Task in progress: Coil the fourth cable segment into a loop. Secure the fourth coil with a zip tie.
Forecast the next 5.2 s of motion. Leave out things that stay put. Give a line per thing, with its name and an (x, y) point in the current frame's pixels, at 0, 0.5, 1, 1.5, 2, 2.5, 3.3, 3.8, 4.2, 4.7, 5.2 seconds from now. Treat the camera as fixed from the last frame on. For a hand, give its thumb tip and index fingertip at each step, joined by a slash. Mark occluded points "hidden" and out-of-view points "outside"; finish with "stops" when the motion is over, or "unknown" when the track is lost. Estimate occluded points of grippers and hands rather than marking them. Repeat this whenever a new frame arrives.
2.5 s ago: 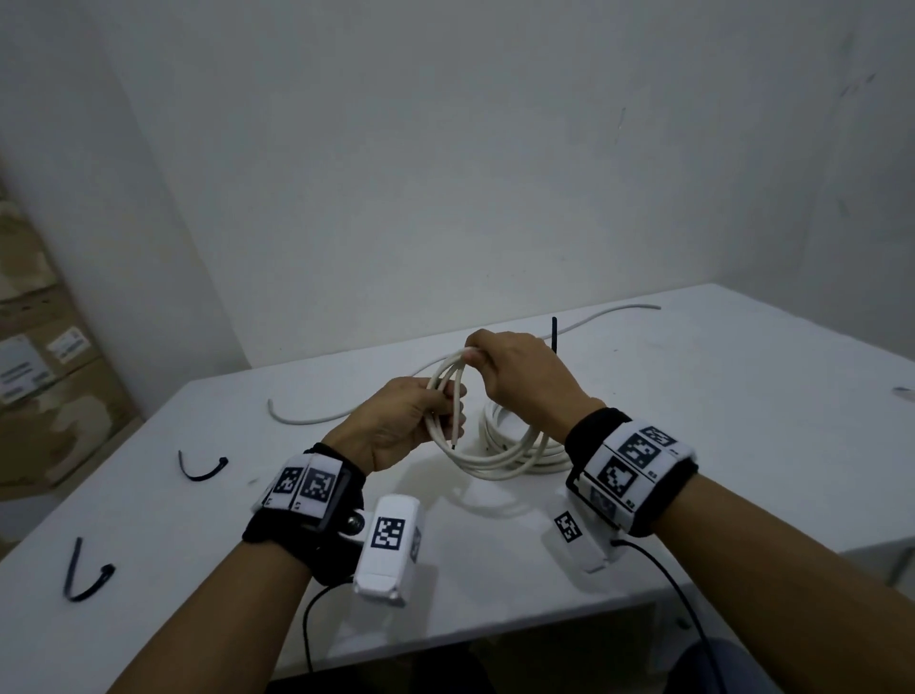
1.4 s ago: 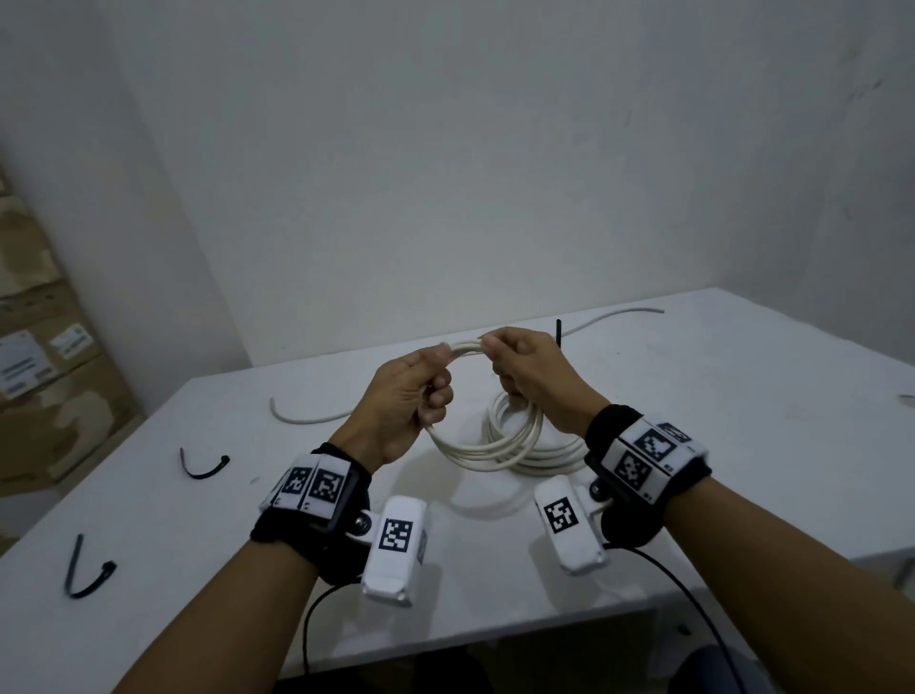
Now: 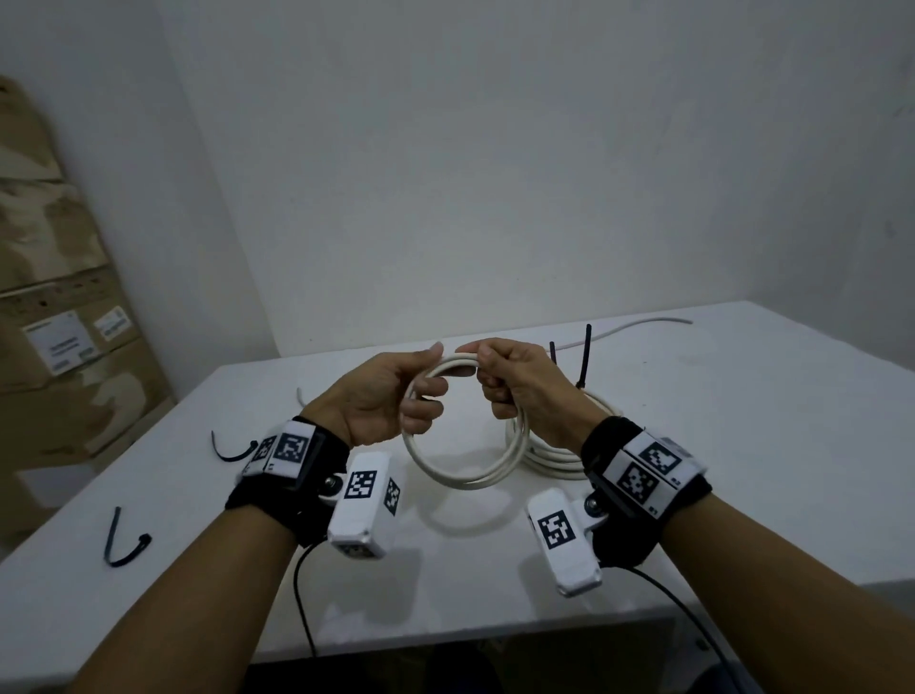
white coiled cable: (465, 422) (364, 427) (205, 463) (131, 481) (184, 462) (366, 409) (493, 406) (483, 417) (480, 422) (485, 432) (494, 454)
black zip tie: (229, 456) (229, 456) (229, 456) (229, 456) (274, 438) (451, 345) (468, 356) (515, 375) (479, 358) (472, 359) (483, 376)
left hand: (441, 343)/(472, 372) (357, 366)/(360, 372) (189, 405)/(203, 406) (115, 425)/(115, 430) (166, 409)/(174, 411) (334, 363)/(326, 368) (463, 364)/(465, 372) (455, 372)/(475, 360) (451, 384)/(475, 375) (455, 385)/(474, 371) (467, 396)/(489, 384)
right hand: (478, 347)/(460, 359) (408, 372)/(404, 380) (295, 435)/(294, 445) (243, 457)/(234, 440) (290, 435)/(301, 435) (479, 361)/(469, 336) (501, 380)/(506, 378) (487, 401)/(484, 395) (489, 400)/(476, 395) (486, 391)/(469, 394) (490, 373)/(487, 386)

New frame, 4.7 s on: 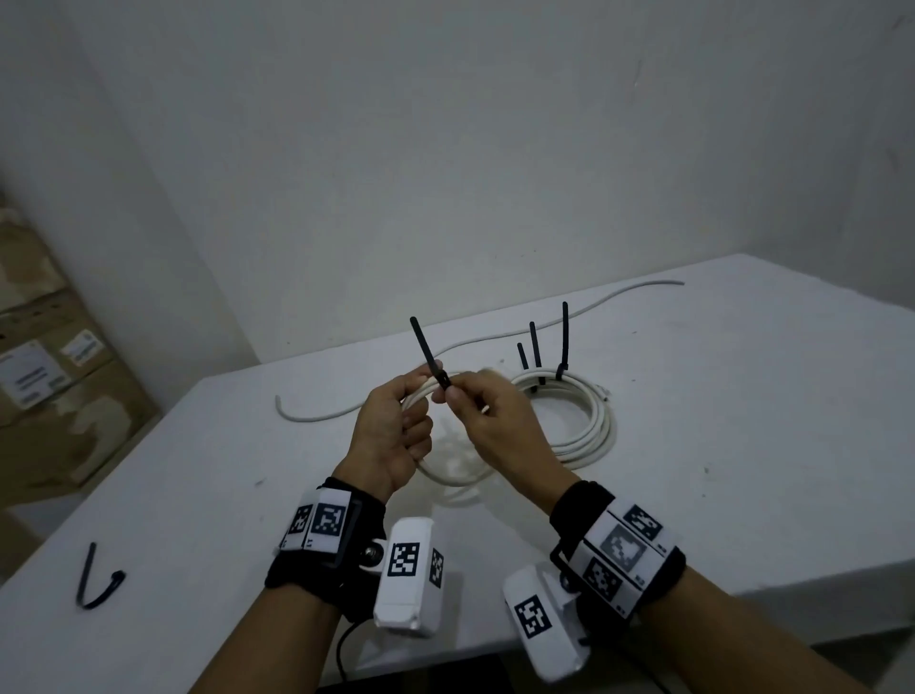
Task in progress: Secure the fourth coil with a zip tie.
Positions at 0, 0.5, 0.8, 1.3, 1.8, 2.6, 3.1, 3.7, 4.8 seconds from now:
white coiled cable: (457, 432) (466, 457) (466, 460) (467, 468) (451, 461) (435, 426) (442, 427) (446, 428) (479, 444)
black zip tie: (430, 358) (444, 375) (433, 379) (437, 393) (449, 403) (447, 389) (452, 389) (456, 388) (472, 352)
left hand: (421, 385)/(440, 368) (433, 396)/(455, 382) (425, 394)/(446, 377) (426, 407)/(443, 395) (427, 404)/(445, 383) (437, 369)/(448, 364) (444, 365)/(457, 366) (446, 363)/(461, 371) (469, 382)/(480, 387)
right hand: (451, 390)/(433, 395) (452, 371)/(450, 385) (448, 378)/(448, 395) (445, 390)/(443, 407) (451, 378)/(441, 393) (454, 369)/(452, 362) (458, 358)/(455, 355) (458, 351)/(453, 350) (458, 287)/(468, 297)

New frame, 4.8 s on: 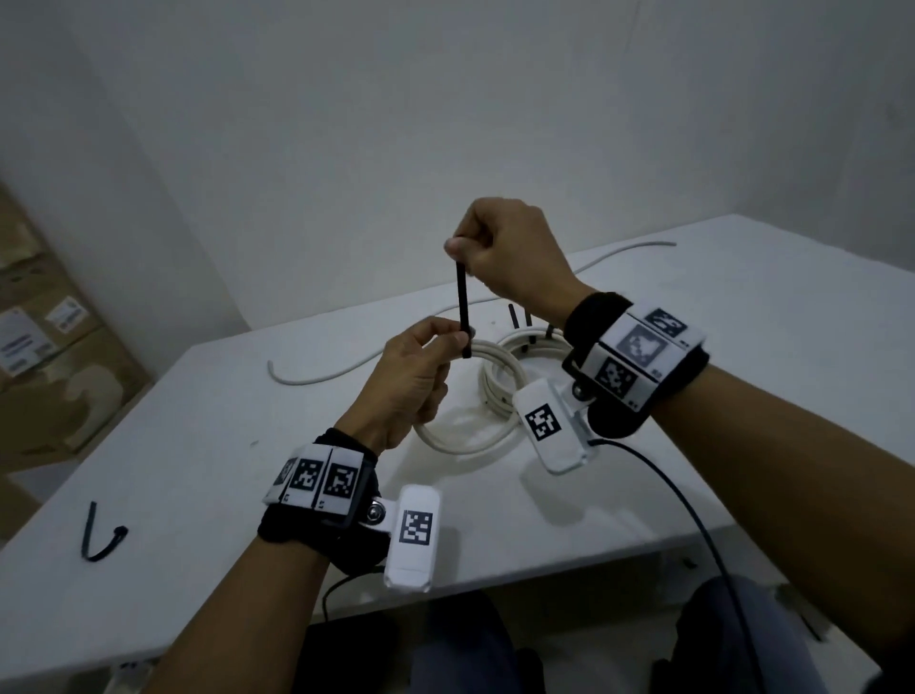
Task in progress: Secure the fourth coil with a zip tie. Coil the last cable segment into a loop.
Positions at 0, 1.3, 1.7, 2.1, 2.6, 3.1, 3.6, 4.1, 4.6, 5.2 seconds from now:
white coiled cable: (470, 396) (494, 366) (533, 346) (535, 353) (538, 363) stops
white cable segment: (476, 302) (476, 302) (476, 302) (476, 302) (476, 302) (476, 302) (312, 365) (285, 202) (322, 172) (472, 314)
black zip tie: (463, 308) (447, 268) (486, 280) (495, 301) (490, 290) stops
left hand: (460, 336)/(470, 341) (457, 288)/(462, 308) (489, 345)/(489, 333) (493, 339)/(492, 337) (467, 310)/(454, 309) (337, 369)/(331, 356) (313, 378)/(318, 375) (211, 214)/(233, 226) (286, 223)/(295, 229) (429, 336)/(462, 311)
right hand: (448, 240)/(458, 250) (513, 340)/(508, 319) (559, 318)/(562, 313) (558, 329)/(557, 325) (539, 306)/(555, 302) (363, 345)/(355, 334) (357, 367)/(357, 353) (374, 272)/(386, 284) (362, 181)/(369, 200) (494, 227)/(504, 253)

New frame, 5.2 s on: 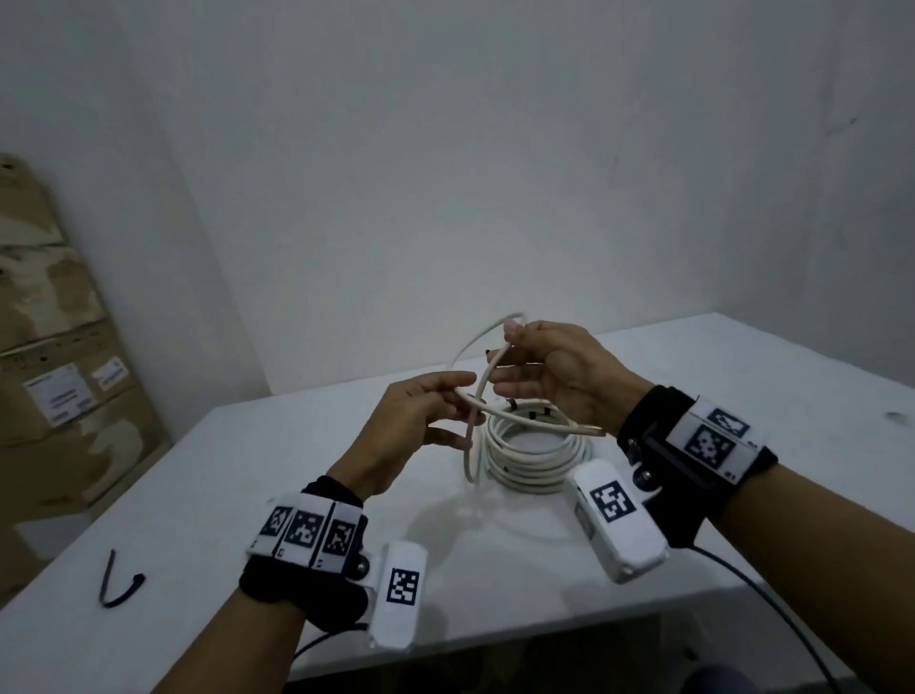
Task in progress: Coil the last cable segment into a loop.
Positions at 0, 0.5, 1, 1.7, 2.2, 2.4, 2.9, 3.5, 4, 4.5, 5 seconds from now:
white cable segment: (483, 386) (481, 382) (478, 385) (450, 389) (428, 392) (438, 399) (426, 389) (374, 400) (313, 456) (348, 450) (396, 428)
left hand: (445, 404)/(473, 385) (431, 365)/(453, 357) (415, 354)/(436, 358) (441, 373)/(459, 382) (414, 377)/(432, 380) (422, 388)/(440, 392) (408, 382)/(431, 385) (327, 356)/(343, 349) (297, 424)/(316, 420) (336, 418)/(364, 422) (367, 395)/(393, 401)
right hand: (501, 321)/(508, 341) (502, 316)/(503, 335) (485, 314)/(487, 332) (438, 362)/(450, 381) (432, 383)/(446, 398) (439, 368)/(450, 386) (410, 415)/(415, 411) (440, 449)/(453, 475) (414, 441)/(399, 418) (416, 423)/(391, 406) (435, 404)/(419, 393)

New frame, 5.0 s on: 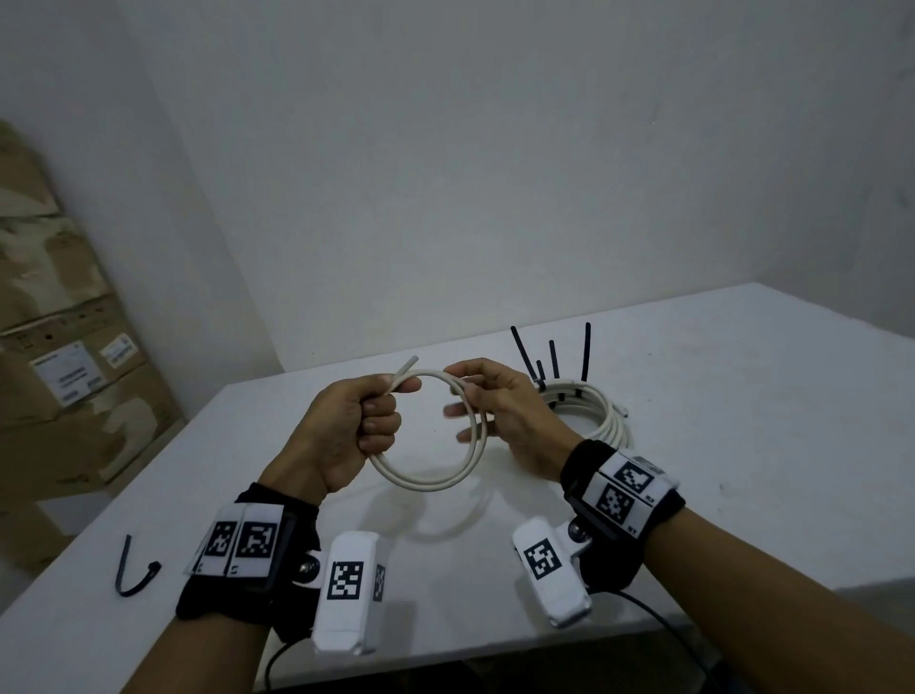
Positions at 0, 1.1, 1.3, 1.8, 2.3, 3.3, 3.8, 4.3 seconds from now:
white cable segment: (429, 429) (453, 408) (428, 396) (360, 350) (367, 392) (370, 439) (362, 465) (349, 478)
left hand: (386, 380)/(415, 386) (423, 367)/(420, 385) (394, 352)/(410, 365) (305, 321)/(320, 319) (315, 364)/(331, 363) (328, 398)/(354, 403) (338, 408)/(362, 423) (336, 417)/(346, 425)
right hand: (461, 389)/(443, 377) (469, 344)/(452, 343) (450, 347)/(437, 336) (391, 412)/(392, 446) (408, 416)/(395, 395) (415, 408)/(413, 402) (390, 391)/(395, 366) (351, 424)/(364, 419)

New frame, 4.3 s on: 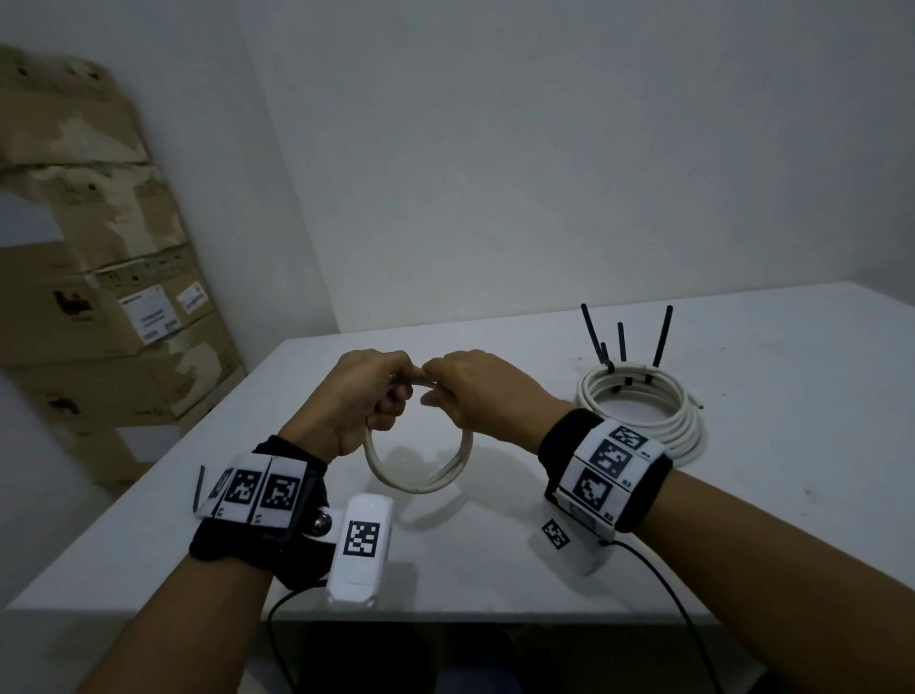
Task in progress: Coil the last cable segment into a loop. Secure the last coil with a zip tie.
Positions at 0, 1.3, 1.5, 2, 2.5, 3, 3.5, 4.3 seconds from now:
white cable segment: (417, 435) (170, 477) (140, 491) (234, 457) (439, 396) (536, 367) (569, 378) (566, 404)
black zip tie: (199, 491) (199, 491) (199, 491) (313, 445) (527, 320) (644, 338) (597, 365) (570, 349)
left hand: (410, 375)/(419, 384) (166, 413)/(131, 421) (138, 425)/(97, 435) (229, 397)/(201, 402) (429, 341)/(418, 347) (524, 315)/(516, 320) (561, 326)/(554, 333) (560, 350)/(570, 344)
right hand: (423, 383)/(434, 381) (263, 473)/(248, 471) (239, 500)/(219, 504) (321, 443)/(327, 446) (545, 321)/(544, 333) (668, 364)/(655, 361) (601, 387)/(590, 380) (579, 397)/(583, 392)

